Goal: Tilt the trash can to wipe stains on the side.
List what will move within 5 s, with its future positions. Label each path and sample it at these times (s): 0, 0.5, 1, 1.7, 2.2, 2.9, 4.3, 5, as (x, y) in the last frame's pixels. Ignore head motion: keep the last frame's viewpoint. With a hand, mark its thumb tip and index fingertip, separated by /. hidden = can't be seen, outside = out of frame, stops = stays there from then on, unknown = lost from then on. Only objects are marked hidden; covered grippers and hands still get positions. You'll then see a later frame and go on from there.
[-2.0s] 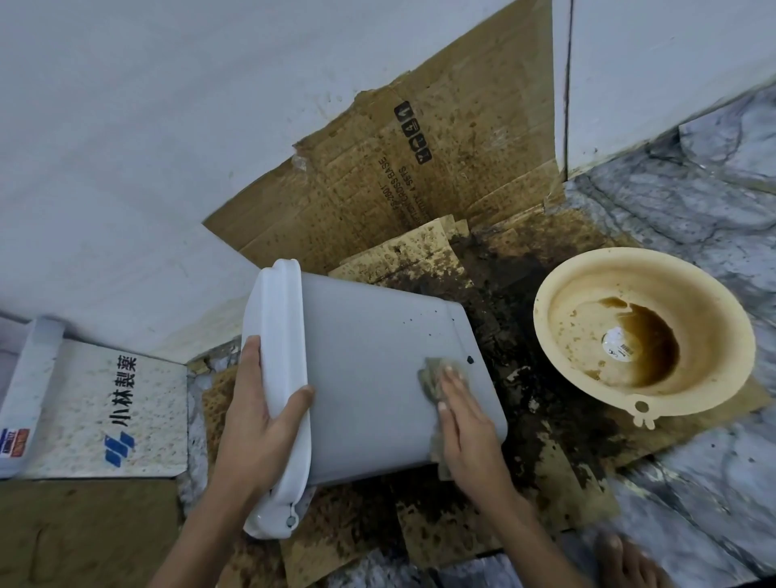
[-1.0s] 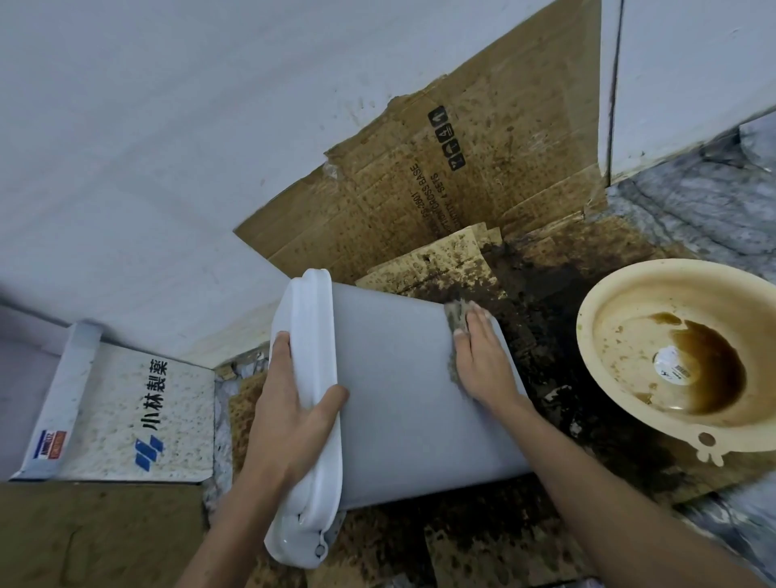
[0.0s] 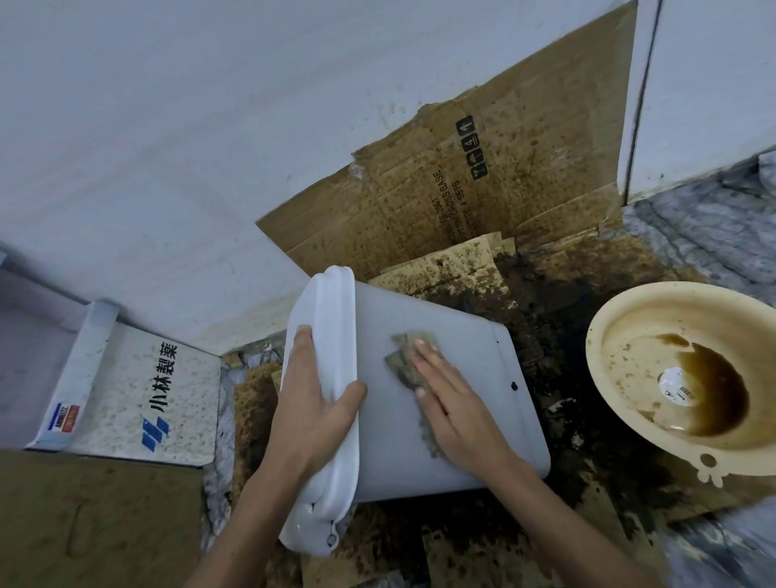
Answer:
gray pedal trash can with white lid: (410, 398) (409, 401) (410, 403) (405, 404) (409, 406) (416, 414) (409, 463) (402, 465)
gray-green rag: (413, 373) (414, 362) (497, 345) (480, 335) (505, 355) (473, 304) (419, 351) (392, 366)
left hand: (359, 375)/(305, 319) (356, 379)/(302, 323) (351, 384)/(304, 327) (361, 338)/(302, 310) (348, 331)/(302, 308) (381, 427)/(312, 327) (363, 382)/(326, 322) (341, 396)/(304, 330)
right hand: (420, 388)/(412, 348) (422, 378)/(413, 339) (502, 353)/(503, 333) (485, 345)/(485, 321) (515, 345)/(516, 326) (484, 311)/(479, 277) (412, 333)/(407, 303) (384, 347)/(380, 308)

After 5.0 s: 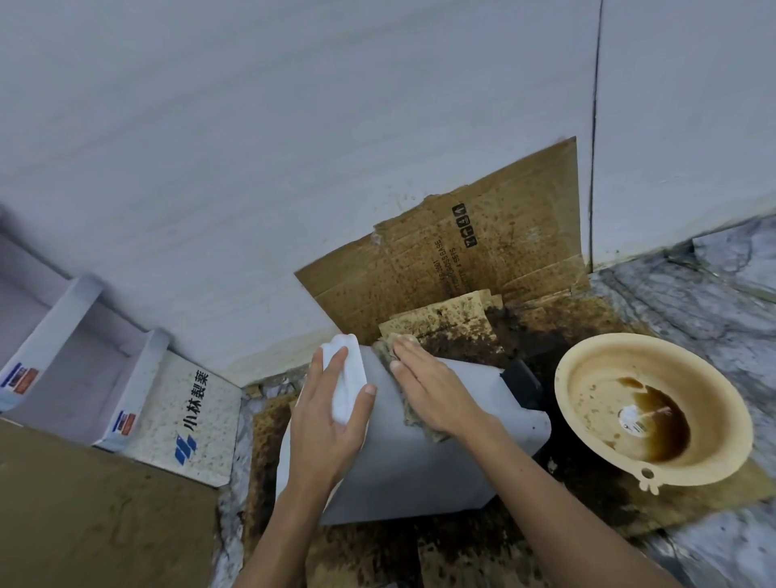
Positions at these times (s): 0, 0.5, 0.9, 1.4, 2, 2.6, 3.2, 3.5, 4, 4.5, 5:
gray pedal trash can with white lid: (406, 436) (404, 435) (405, 431) (406, 433) (407, 437) (400, 437) (403, 425) (433, 433) (455, 440) (454, 442) (457, 435)
gray-green rag: (400, 376) (428, 387) (415, 405) (433, 381) (465, 378) (433, 396) (456, 398) (459, 404) (490, 415) (441, 367) (444, 357)
left hand: (368, 385)/(344, 344) (365, 382)/(342, 343) (364, 383)/(339, 346) (358, 390)/(336, 350) (357, 400)/(336, 359) (347, 401)/(328, 359) (353, 374)/(340, 340) (367, 398)/(366, 350) (392, 355)/(333, 365) (378, 370)/(344, 367) (392, 362)/(360, 359)
right hand: (396, 361)/(393, 336) (430, 373)/(426, 348) (424, 413)/(415, 377) (430, 384)/(427, 356) (471, 371)/(469, 357) (439, 396)/(432, 373) (459, 381)/(456, 365) (450, 357)/(445, 370) (481, 367)/(470, 376) (446, 331)/(446, 336) (414, 310)/(408, 325)

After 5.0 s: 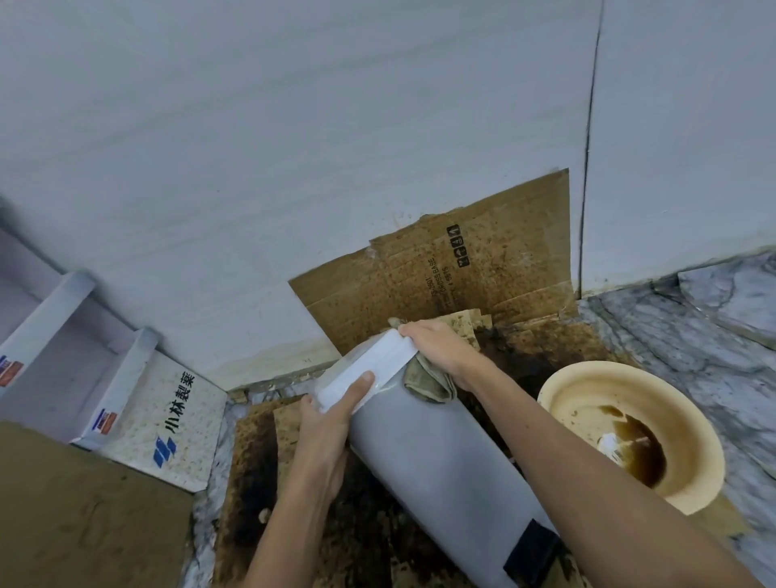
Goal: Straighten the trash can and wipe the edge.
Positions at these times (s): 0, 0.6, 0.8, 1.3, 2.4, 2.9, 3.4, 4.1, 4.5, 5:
gray pedal trash can with white lid: (434, 455) (426, 453) (423, 454) (420, 382) (417, 404) stops
gray-green rag: (427, 376) (450, 399) (446, 405) (459, 385) (476, 447) (450, 345) (458, 347) (452, 346) (437, 311) (448, 344)
left hand: (375, 378)/(345, 373) (393, 368)/(380, 357) (387, 372)/(376, 355) (400, 368)/(363, 326) (431, 449)/(376, 379) (431, 452)/(383, 379) (432, 457)/(389, 380) (433, 457)/(385, 379) stops
right hand: (400, 328)/(394, 342) (454, 344)/(444, 355) (453, 346)/(442, 358) (462, 337)/(461, 319) (472, 425)/(473, 395) (455, 357)/(450, 337) (460, 344)/(452, 334) (460, 356)/(449, 342) (439, 320)/(430, 318) (453, 353)/(441, 341)

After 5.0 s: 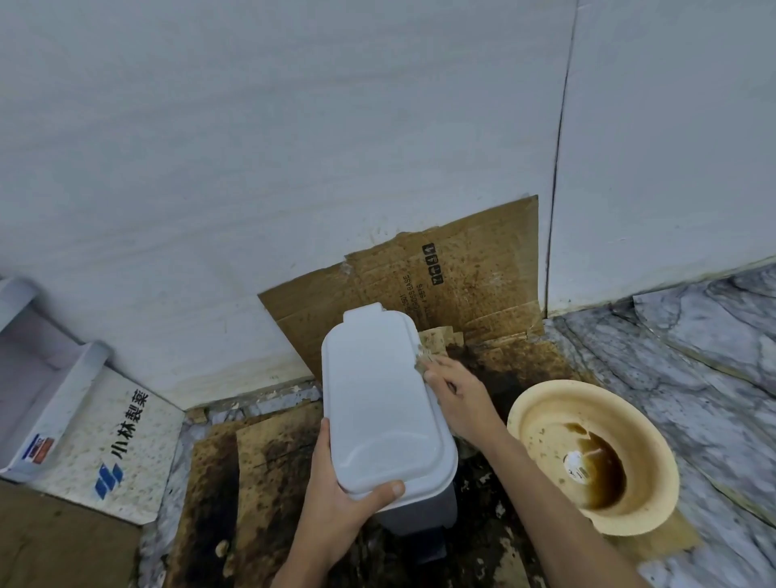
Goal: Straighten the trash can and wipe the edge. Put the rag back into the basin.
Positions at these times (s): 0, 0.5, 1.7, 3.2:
gray-green rag: (424, 365) (441, 476) outside (592, 518)
left hand: (407, 487)/(357, 406) (393, 484)/(334, 461) outside/(375, 507) (580, 532)/(557, 489)
right hand: (428, 375)/(417, 361) (449, 501)/(429, 475) outside (630, 538)/(628, 510)

